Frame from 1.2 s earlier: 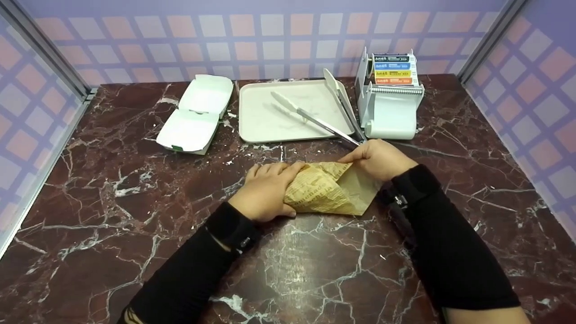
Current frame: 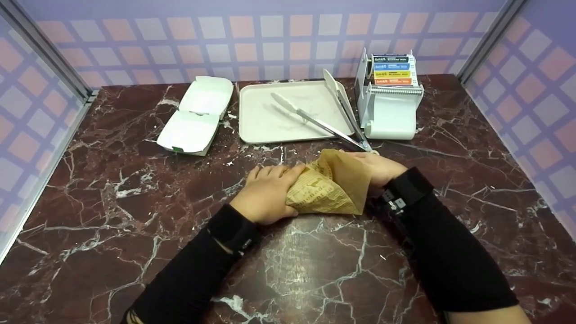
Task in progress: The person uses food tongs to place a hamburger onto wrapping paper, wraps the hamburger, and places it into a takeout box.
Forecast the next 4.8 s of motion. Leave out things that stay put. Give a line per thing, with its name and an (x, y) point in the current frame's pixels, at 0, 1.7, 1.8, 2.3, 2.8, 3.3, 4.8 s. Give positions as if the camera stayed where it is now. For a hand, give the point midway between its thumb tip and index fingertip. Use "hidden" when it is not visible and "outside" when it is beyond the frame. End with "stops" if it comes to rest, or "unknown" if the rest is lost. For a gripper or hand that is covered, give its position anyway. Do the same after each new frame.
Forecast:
hamburger in yellow printed wrapping paper: (322, 186) (313, 185) (312, 185) (305, 186) (296, 187) stops
left hand: (299, 185) (303, 176) (303, 176) (304, 178) (292, 184) (285, 180) (279, 178)
right hand: (327, 161) (319, 166) (319, 168) (310, 176) (302, 181) (298, 183) (295, 184)

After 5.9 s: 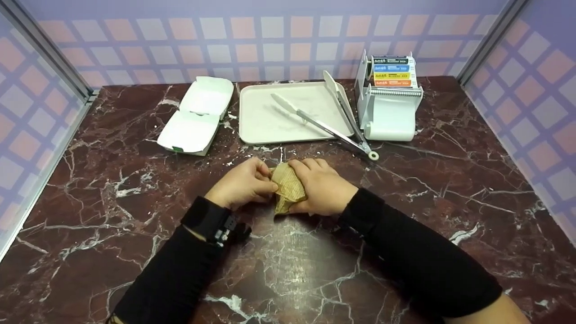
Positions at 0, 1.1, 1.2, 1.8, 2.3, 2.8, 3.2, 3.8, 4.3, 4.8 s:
hamburger in yellow printed wrapping paper: (290, 188) (296, 190) (299, 192) (295, 185) (295, 185) (298, 185) (301, 183) (298, 176) stops
left hand: (272, 177) (293, 187) (299, 187) (309, 198) (306, 193) (300, 192) (300, 187) (295, 177) stops
right hand: (286, 183) (297, 183) (297, 183) (296, 183) (296, 183) (304, 177) (377, 113) (409, 108) (409, 110) (406, 113)

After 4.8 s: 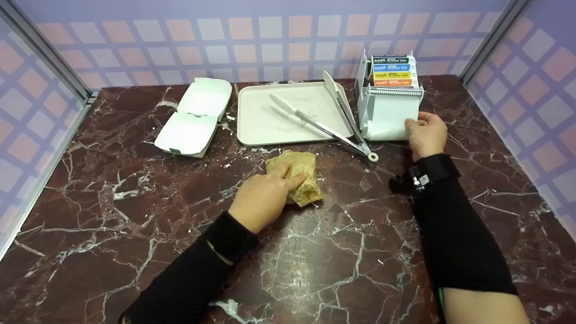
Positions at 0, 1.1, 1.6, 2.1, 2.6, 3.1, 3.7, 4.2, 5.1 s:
right hand: (407, 114) (397, 114) (398, 118) (398, 122) (398, 125) (397, 129) (403, 99) (386, 92) (388, 90)

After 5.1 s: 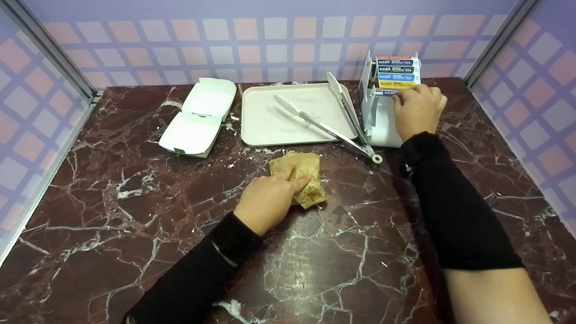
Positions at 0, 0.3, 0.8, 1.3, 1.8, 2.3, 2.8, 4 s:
hamburger in yellow printed wrapping paper: (299, 178) (299, 178) (299, 179) (299, 178) (300, 179) (300, 178) (310, 183) (301, 185)
dark blue sticker label: (391, 93) (392, 91) (394, 89) (396, 89) (398, 87) (383, 108) (331, 140) (300, 156)
left hand: (294, 181) (294, 181) (294, 181) (294, 181) (294, 181) (294, 183) (304, 190) (314, 203)
right hand: (393, 92) (394, 91) (397, 88) (405, 86) (411, 83) (388, 102) (334, 136) (300, 158)

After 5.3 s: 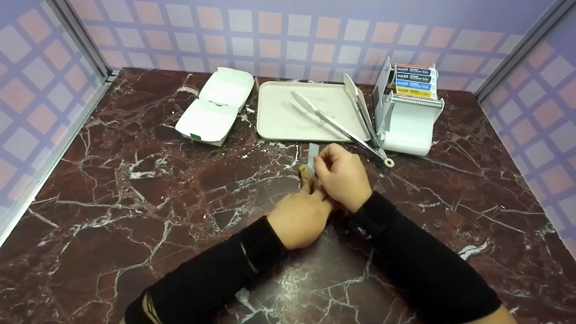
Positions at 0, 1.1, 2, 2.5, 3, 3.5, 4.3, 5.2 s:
hamburger in yellow printed wrapping paper: (311, 183) (318, 189) (319, 190) (319, 190) (321, 188) stops
dark blue sticker label: (312, 157) (313, 159) (306, 159) (301, 170) (308, 175) (305, 183) (312, 179) (315, 173)
left hand: (326, 199) (316, 204) (306, 156) (293, 162) (289, 175) (291, 188) (299, 194) (303, 183)
right hand: (314, 157) (311, 162) (308, 167) (313, 168) (316, 173) unknown

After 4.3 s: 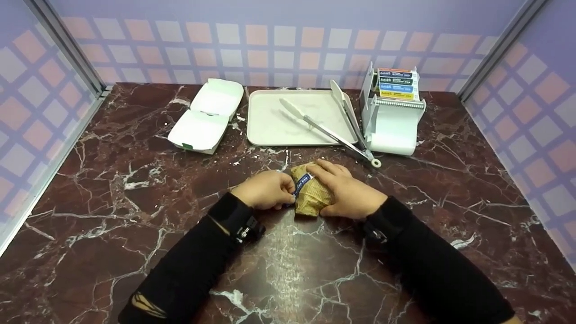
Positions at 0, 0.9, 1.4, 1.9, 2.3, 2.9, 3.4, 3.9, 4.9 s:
hamburger in yellow printed wrapping paper: (311, 191) (310, 187) (311, 187) (315, 186) (314, 186) (315, 185) (320, 182) (324, 181) (334, 178)
white clamshell takeout box: (206, 115) (206, 115) (206, 115) (206, 115) (206, 115) (206, 115) (206, 115) (207, 115) (175, 137)
dark blue sticker label: (301, 182) (304, 176) (306, 174) (307, 172) (306, 173) (308, 171) (315, 170) (318, 168) (330, 165)
left hand: (290, 197) (293, 186) (299, 175) (300, 174) (303, 177) (280, 158) (252, 146) (202, 142) (210, 164)
right hand: (311, 186) (313, 180) (312, 181) (317, 182) (315, 182) (318, 180) (322, 178) (325, 176) (336, 173)

